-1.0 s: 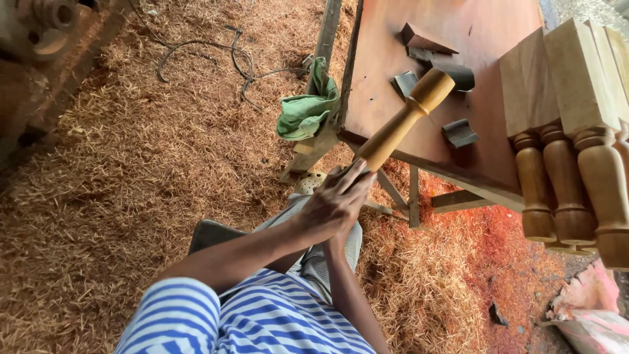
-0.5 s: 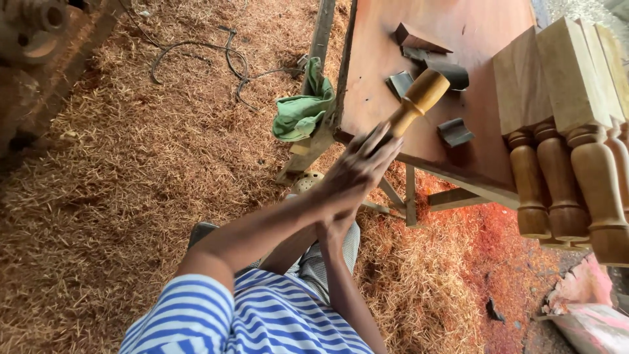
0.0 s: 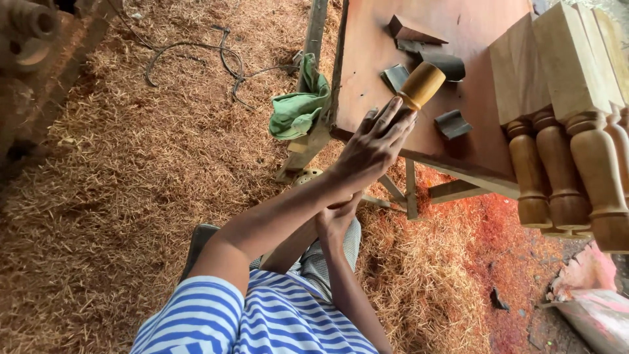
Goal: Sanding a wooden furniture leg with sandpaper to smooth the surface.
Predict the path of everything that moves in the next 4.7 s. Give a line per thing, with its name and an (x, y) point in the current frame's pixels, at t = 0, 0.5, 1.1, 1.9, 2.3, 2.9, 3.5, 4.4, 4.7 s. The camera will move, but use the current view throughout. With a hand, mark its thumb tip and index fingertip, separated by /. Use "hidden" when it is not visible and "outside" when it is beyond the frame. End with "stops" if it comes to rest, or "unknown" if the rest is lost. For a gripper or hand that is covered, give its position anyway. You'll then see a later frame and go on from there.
dark piece of sandpaper: (389, 119) (356, 160) (376, 117) (388, 89) (412, 54) (416, 55) (419, 53) (392, 93) (410, 70)
left hand: (388, 152)/(405, 132) (357, 188)/(374, 170) (376, 140)/(394, 120) (391, 115)/(413, 88) (415, 82)/(438, 54) (414, 86)/(440, 59) (423, 83)/(440, 59) (400, 106)/(423, 83) (409, 95)/(433, 69)
right hand: (319, 193)/(351, 181) (329, 193)/(359, 171) (320, 202)/(333, 178) (311, 192)/(337, 175) (311, 192)/(338, 175) (311, 192)/(337, 176) (311, 191)/(344, 174) (317, 196)/(336, 177) (317, 195)/(337, 177)

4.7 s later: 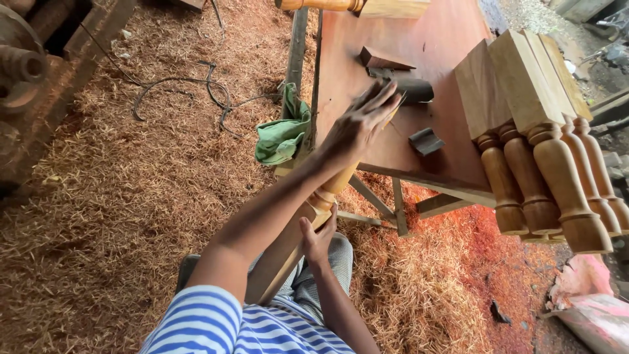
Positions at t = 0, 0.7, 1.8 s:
dark piece of sandpaper: (378, 96) (355, 122) (348, 133)
left hand: (380, 118)/(399, 94) (361, 139)/(366, 118) (356, 148)/(377, 129)
right hand: (302, 218)/(321, 198) (303, 217)/(320, 199) (288, 216)/(320, 199)

